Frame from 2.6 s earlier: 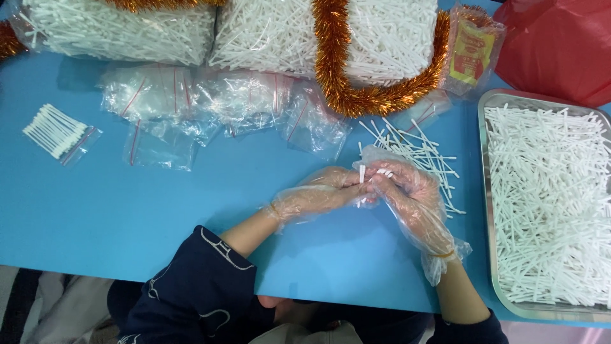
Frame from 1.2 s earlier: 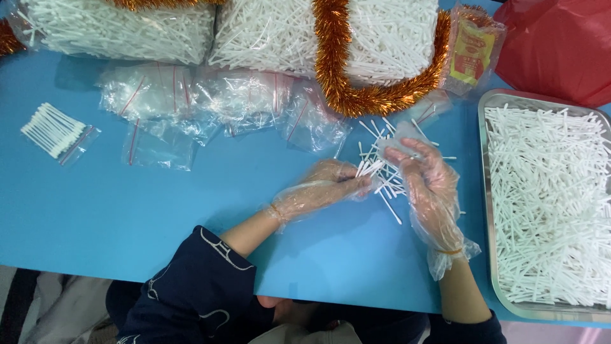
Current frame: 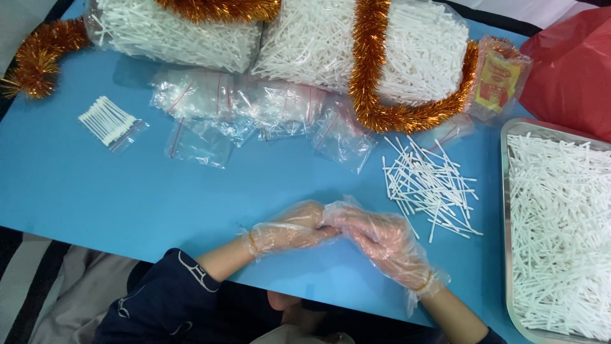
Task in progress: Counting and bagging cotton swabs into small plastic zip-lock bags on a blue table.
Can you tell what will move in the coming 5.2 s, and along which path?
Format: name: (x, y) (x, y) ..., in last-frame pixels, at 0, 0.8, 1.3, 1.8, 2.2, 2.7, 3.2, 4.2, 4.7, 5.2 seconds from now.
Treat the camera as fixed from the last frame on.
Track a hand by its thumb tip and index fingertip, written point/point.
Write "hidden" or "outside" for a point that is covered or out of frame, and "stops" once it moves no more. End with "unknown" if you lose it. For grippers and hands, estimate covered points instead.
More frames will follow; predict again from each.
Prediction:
small bunch of white cotton swabs: hidden (301, 204) (315, 197) stops
small bunch of white cotton swabs: hidden hidden hidden hidden hidden (461, 158) (447, 161) (426, 176) hidden hidden
left hand: (338, 232)/(329, 236) (292, 206)/(291, 191) (319, 183)/(321, 171) (390, 182)/(396, 168) (393, 178)/(396, 172) (403, 181)/(414, 158) (417, 198)/(415, 177) (420, 199)/(429, 198) (391, 199)/(394, 198) (367, 202)/(361, 199)
right hand: (342, 228)/(330, 216) (296, 184)/(289, 176) (383, 178)/(384, 158) (412, 178)/(419, 161) (417, 174)/(419, 169) (456, 165)/(447, 171) (434, 163)/(437, 142) (414, 183)/(417, 154) (392, 194)/(397, 171) (366, 199)/(366, 183)

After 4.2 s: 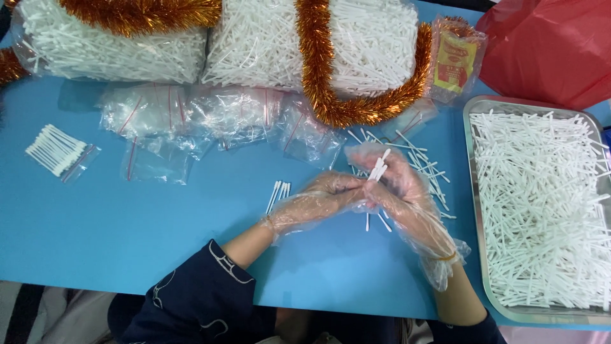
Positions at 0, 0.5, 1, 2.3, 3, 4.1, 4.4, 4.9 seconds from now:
small bunch of white cotton swabs: (378, 172) hidden hidden (332, 190) (333, 193) (324, 178) (335, 193) (335, 201)
left hand: (375, 196)/(386, 194) (351, 198)/(355, 196) (329, 203)/(326, 200) (337, 201)/(343, 195) (338, 202)/(344, 197) (327, 183)/(338, 188) (338, 204)/(344, 198) (335, 212)/(343, 206)
right hand: (365, 182)/(367, 151) (344, 196)/(343, 172) (325, 201)/(322, 185) (374, 173)/(373, 141) (357, 173)/(351, 153) (316, 209)/(310, 204) (338, 194)/(340, 172) (338, 196)/(342, 190)

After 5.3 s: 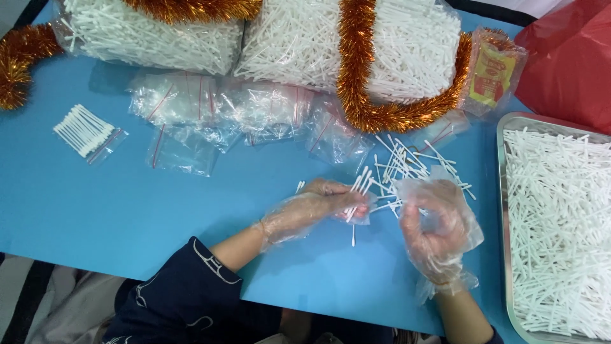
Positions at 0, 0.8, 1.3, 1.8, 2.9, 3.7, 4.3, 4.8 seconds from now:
small bunch of white cotton swabs: (301, 186) (301, 186) (301, 186) (274, 200) (275, 213) (294, 204) stops
small bunch of white cotton swabs: (358, 193) (363, 199) (327, 197) (291, 195) (283, 212) hidden hidden hidden
small bunch of white cotton swabs: hidden hidden hidden hidden hidden hidden (394, 189) (430, 172)
left hand: (366, 196)/(373, 199) (360, 207)/(369, 203) (347, 220)/(352, 220) (266, 216)/(275, 177) (265, 223)/(267, 205) (359, 216)/(353, 226) (364, 194)/(366, 207) (402, 183)/(403, 175)
right hand: (398, 204)/(404, 199) (365, 204)/(360, 184) (366, 222)/(359, 211) (293, 235)/(276, 221) (292, 221)/(294, 210) (387, 203)/(401, 185) (401, 195)/(403, 190) (423, 186)/(414, 189)

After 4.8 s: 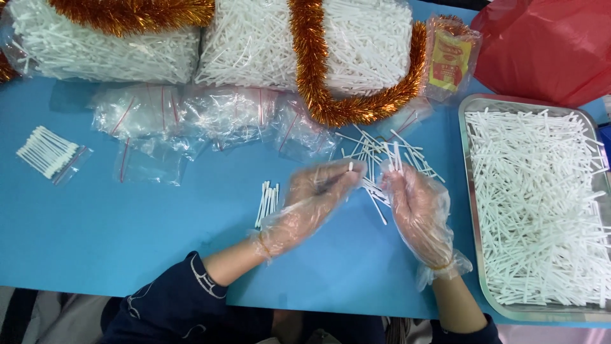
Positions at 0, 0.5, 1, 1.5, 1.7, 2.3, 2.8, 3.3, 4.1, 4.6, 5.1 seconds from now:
small bunch of white cotton swabs: (394, 161) (349, 178) (335, 160) (354, 183) (357, 186) (356, 189) (352, 186) (352, 193) (353, 203) (358, 200) (361, 199)
left hand: (364, 174)/(366, 166) (363, 178)/(369, 177) (340, 168)/(347, 158) (358, 190)/(365, 183) (363, 197)/(367, 188) (359, 197)/(364, 188) (355, 193)/(365, 184) (346, 208)/(347, 213) (357, 214)/(362, 215) (370, 215)/(372, 224) (358, 214)/(367, 211)
right hand: (388, 175)/(382, 179) (349, 197)/(346, 208) (361, 189)/(361, 191) (378, 175)/(357, 167) (367, 180)/(351, 166) (371, 187)/(354, 166) (381, 177)/(386, 149) (342, 213)/(345, 211) (360, 201)/(361, 190) (354, 201)/(347, 181) (362, 200)/(362, 187)

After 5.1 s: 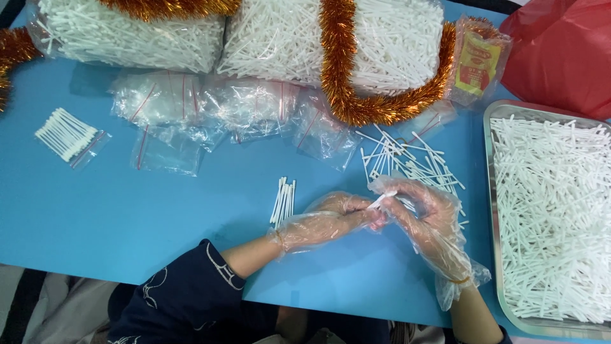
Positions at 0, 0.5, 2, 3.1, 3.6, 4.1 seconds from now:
small bunch of white cotton swabs: (381, 201) (378, 199) (380, 197) (368, 195) (360, 171) (372, 200)
left hand: (378, 215)/(386, 213) (380, 214)/(388, 222) (377, 215)/(387, 215) (370, 198)/(379, 210) (358, 186)/(370, 195) (366, 208)/(384, 196)
right hand: (382, 202)/(383, 188) (419, 187)/(424, 184) (381, 198)/(381, 186) (419, 214)/(413, 207) (354, 222)/(346, 205) (370, 211)/(378, 174)

